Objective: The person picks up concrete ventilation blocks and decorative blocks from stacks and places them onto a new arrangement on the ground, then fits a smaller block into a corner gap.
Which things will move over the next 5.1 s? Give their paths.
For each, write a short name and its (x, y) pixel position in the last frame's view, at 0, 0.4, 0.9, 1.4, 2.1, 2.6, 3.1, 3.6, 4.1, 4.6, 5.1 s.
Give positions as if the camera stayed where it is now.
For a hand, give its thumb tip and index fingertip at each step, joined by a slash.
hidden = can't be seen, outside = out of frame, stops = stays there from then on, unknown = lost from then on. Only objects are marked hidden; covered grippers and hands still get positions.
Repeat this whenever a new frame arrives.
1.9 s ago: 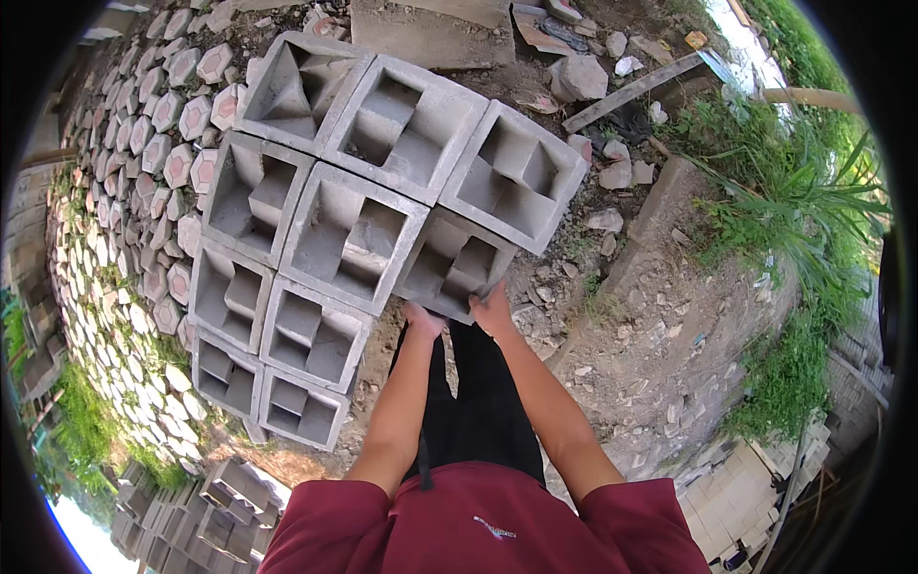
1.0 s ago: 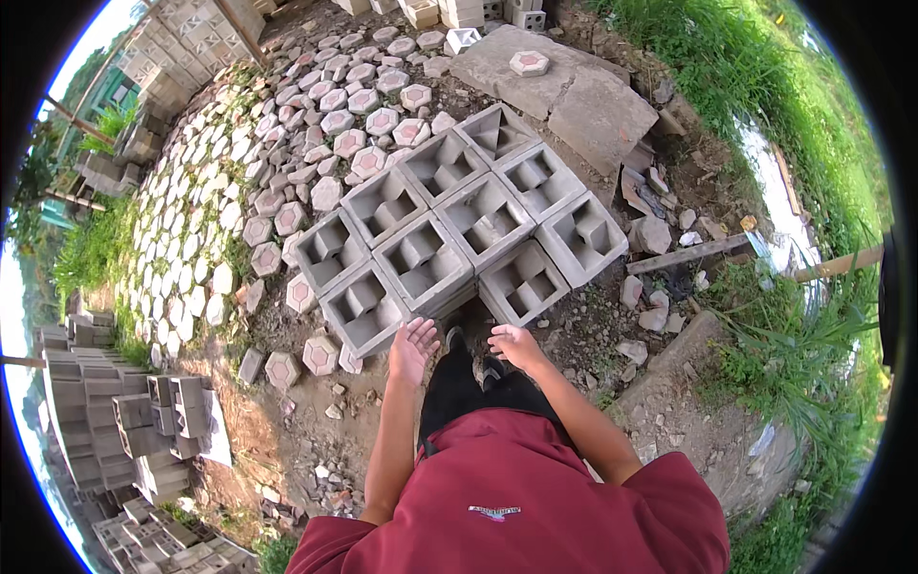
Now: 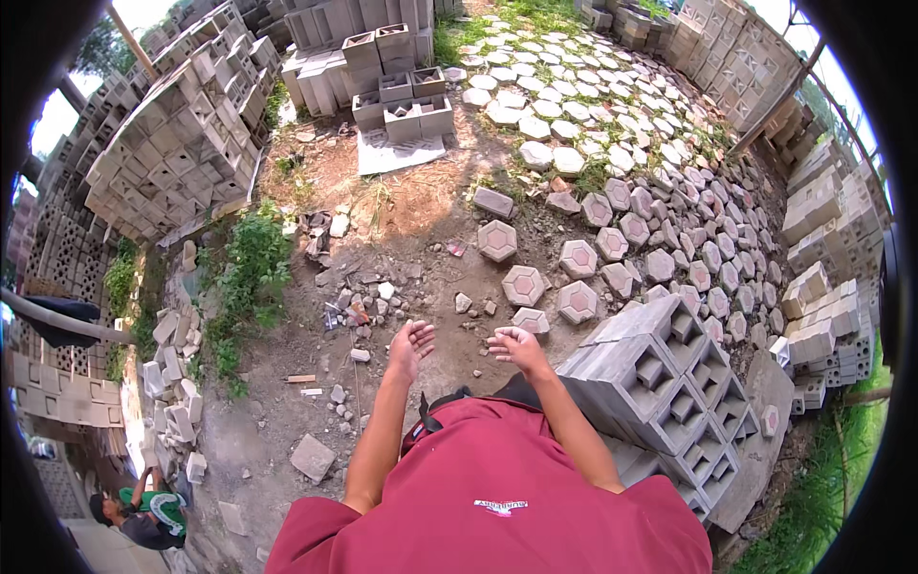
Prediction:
left hand: (409, 321)/(425, 323) (414, 271)/(429, 273) (385, 158)/(397, 155) (344, 133)/(354, 130) (288, 80)/(295, 77) (250, 65)/(256, 65) (279, 47)/(285, 50) (314, 25)/(318, 28) (340, 16)/(343, 20) (358, 34)/(356, 39) (370, 57)/(370, 64)
right hand: (500, 335)/(495, 333) (477, 250)/(473, 253) (431, 143)/(430, 150) (387, 125)/(388, 132) (339, 54)/(343, 58) (282, 48)/(285, 51) (300, 26)/(300, 31) (339, 14)/(337, 18) (360, 19)/(358, 20) (357, 49)/(356, 51) (372, 63)/(370, 68)

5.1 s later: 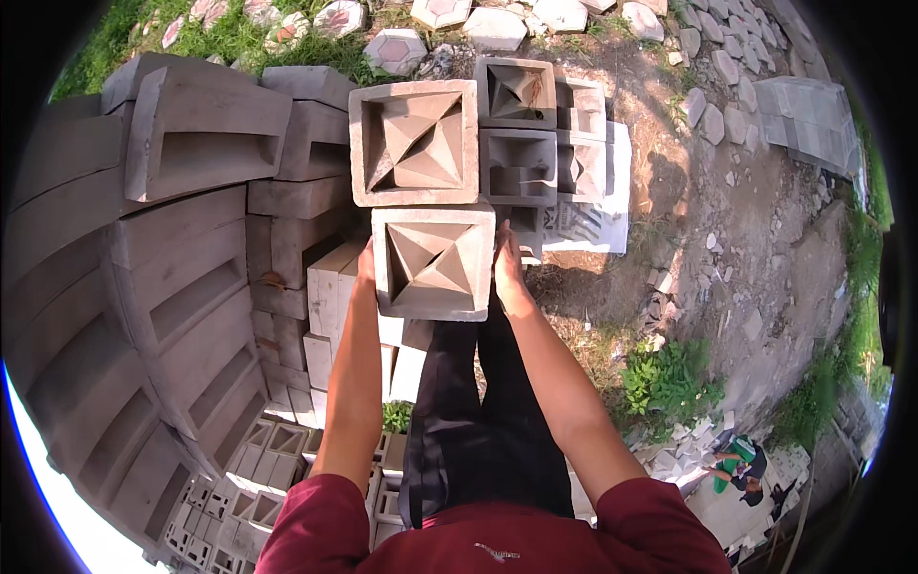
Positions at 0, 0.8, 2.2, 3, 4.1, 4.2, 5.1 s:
square concrete block with pyramid pattern: (433, 263) (518, 370) (789, 423) (852, 320) (868, 266) (869, 266) (874, 241)
left hand: (375, 234)/(389, 231) (424, 320)/(461, 318) (805, 380)/(797, 384) (863, 273)/(854, 287) (866, 229)/(867, 241) (867, 228)/(868, 239) (874, 207)/(873, 218)
right hand: (509, 223)/(488, 229) (612, 360)/(577, 337) (786, 457)/(780, 431) (846, 351)/(839, 339) (862, 287)/(858, 285) (863, 286)/(859, 283) (870, 255)/(869, 253)

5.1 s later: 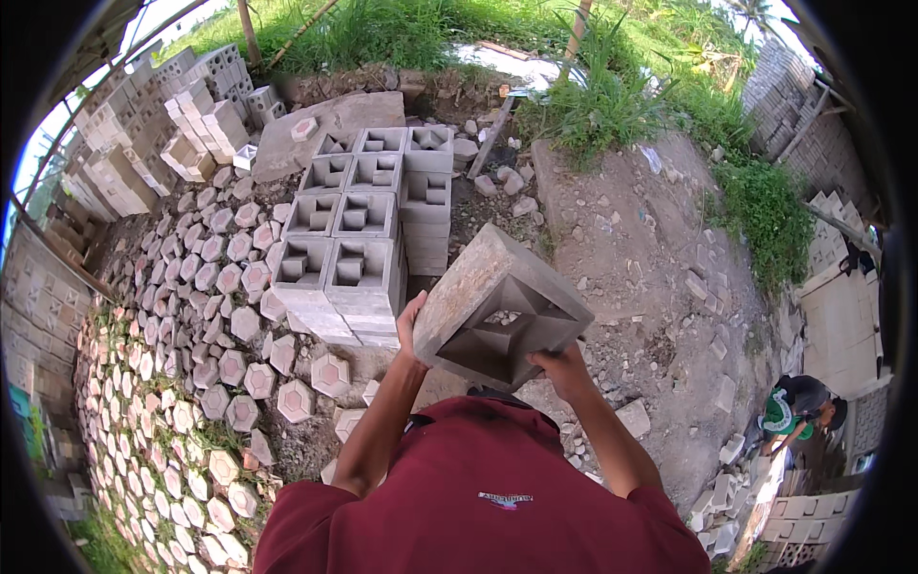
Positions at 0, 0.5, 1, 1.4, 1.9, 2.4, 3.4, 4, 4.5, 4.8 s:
square concrete block with pyramid pattern: (502, 311) (503, 246) (465, 199) (447, 192) (432, 195) (432, 195) (429, 190) (426, 173) stops
left hand: (416, 290)/(450, 287) (449, 256)/(466, 249) (419, 216)/(434, 210) (411, 214)/(423, 207) (398, 222)/(405, 221) (400, 221)/(406, 221) (407, 215)/(414, 215) (405, 198)/(410, 201) (428, 290)/(426, 283) (418, 328)/(412, 316)
right hand: (531, 353)/(535, 333) (534, 260)/(533, 257) (488, 203)/(486, 204) (469, 191)/(468, 193) (451, 189)/(450, 191) (449, 190)/(450, 193) (447, 180)/(448, 189) (438, 160)/(437, 168) (422, 216)/(423, 225) (398, 259)/(399, 268)

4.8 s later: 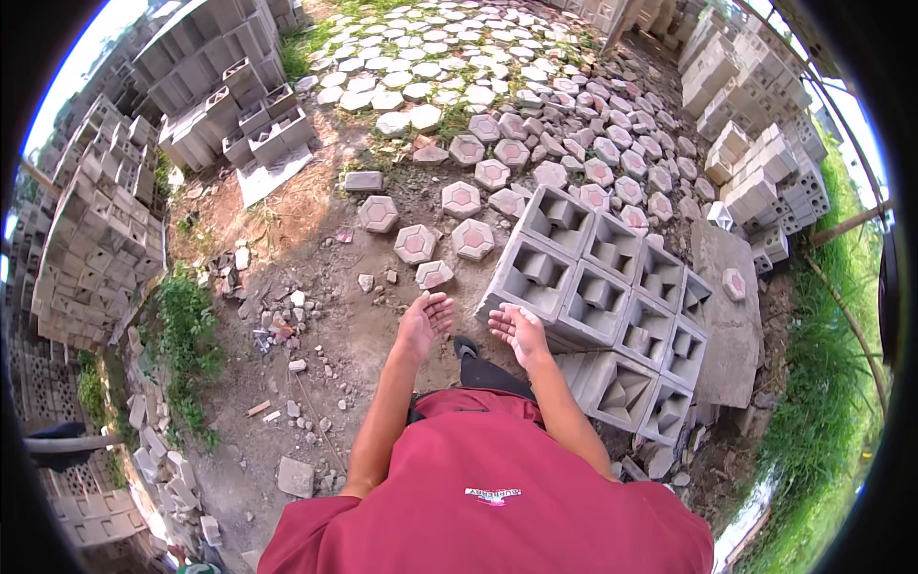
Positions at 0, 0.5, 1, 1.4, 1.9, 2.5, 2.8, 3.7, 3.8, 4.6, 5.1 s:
left hand: (425, 294)/(443, 296) (326, 302)/(342, 295) (225, 254)/(236, 248) (211, 258)/(224, 252) (183, 197)/(192, 194) (168, 154)/(175, 156) (154, 137)/(159, 138) (172, 93)/(177, 95) (179, 91)/(183, 93) (198, 88)/(199, 94) (225, 93)/(225, 99)
right hand: (509, 307)/(501, 307) (392, 227)/(388, 234) (269, 228)/(272, 234) (236, 221)/(239, 227) (198, 162)/(200, 167) (182, 144)/(185, 147) (164, 125)/(167, 128) (183, 78)/(184, 82) (189, 77)/(189, 81) (211, 87)/(210, 93) (228, 113)/(227, 118)

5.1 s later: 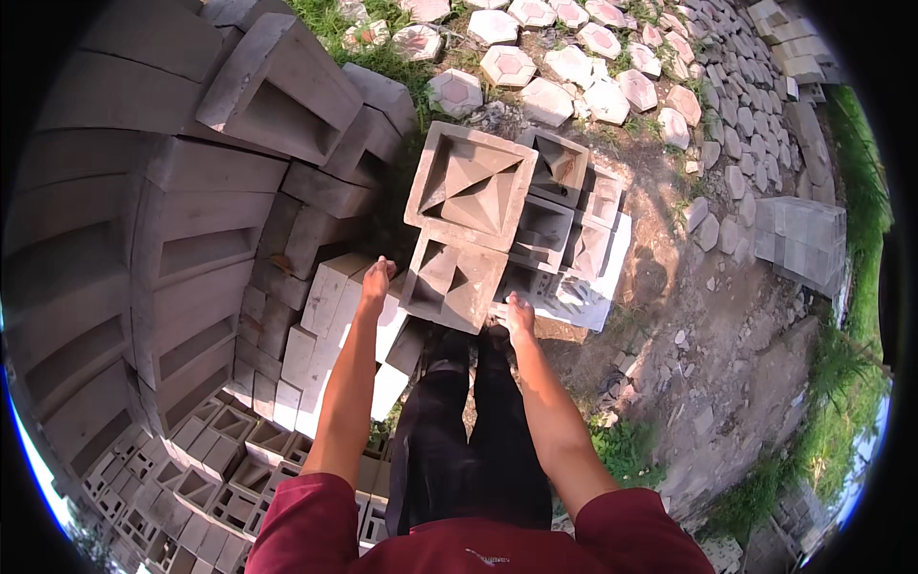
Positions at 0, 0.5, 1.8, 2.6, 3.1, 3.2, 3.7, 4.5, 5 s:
square concrete ventilation block with stepped opening: (452, 281) (461, 287) (674, 479) (753, 489) (807, 434) (816, 425) (824, 413) (838, 385) (844, 356)
left hand: (383, 256)/(394, 263) (412, 246)/(434, 249) (651, 418)/(656, 397) (770, 437)/(758, 436) (818, 387)/(809, 393) (826, 381)/(817, 388) (828, 372)/(820, 381) (843, 355)/(835, 363) (846, 332)/(840, 338)
right hand: (510, 288)/(504, 294) (506, 272)/(487, 272) (692, 443)/(677, 418) (740, 489)/(740, 470) (787, 448)/(790, 428) (793, 443)/(796, 423) (805, 436)/(805, 418) (829, 405)/(828, 391) (834, 373)/(832, 362)

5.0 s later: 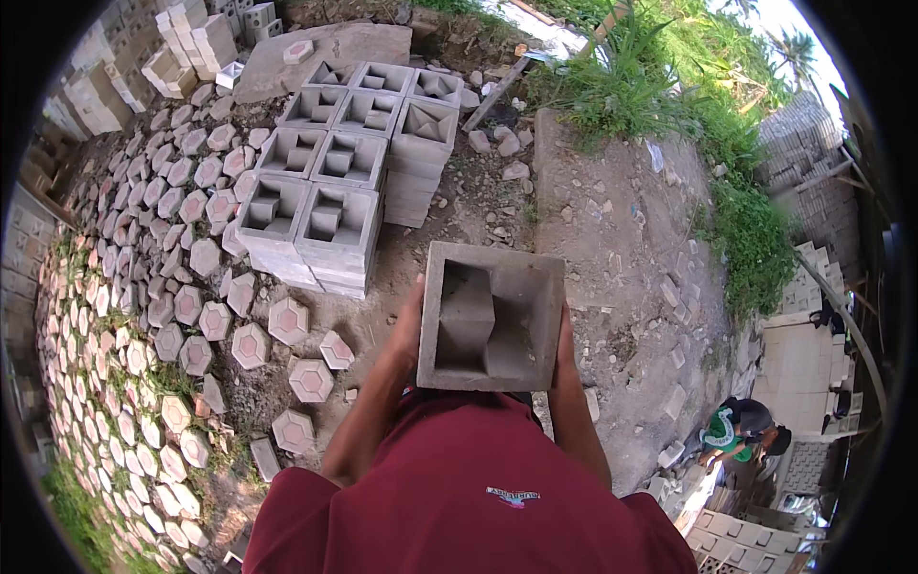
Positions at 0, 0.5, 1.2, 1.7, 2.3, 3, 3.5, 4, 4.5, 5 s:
square concrete ventilation block with stepped opening: (491, 317) (462, 267) (426, 260) (402, 253) (406, 254) (402, 252) (399, 243) stops
left hand: (421, 276)/(453, 280) (412, 273)/(426, 269) (403, 277)/(408, 275) (386, 264)/(386, 265) (393, 263)/(387, 265) (392, 263)/(389, 265) (388, 256)/(384, 259) stops
right hand: (563, 296)/(533, 289) (488, 228)/(475, 238) (434, 230)/(432, 240) (405, 229)/(407, 237) (430, 246)/(438, 240) (416, 253)/(418, 254) (413, 239)/(415, 238) stops

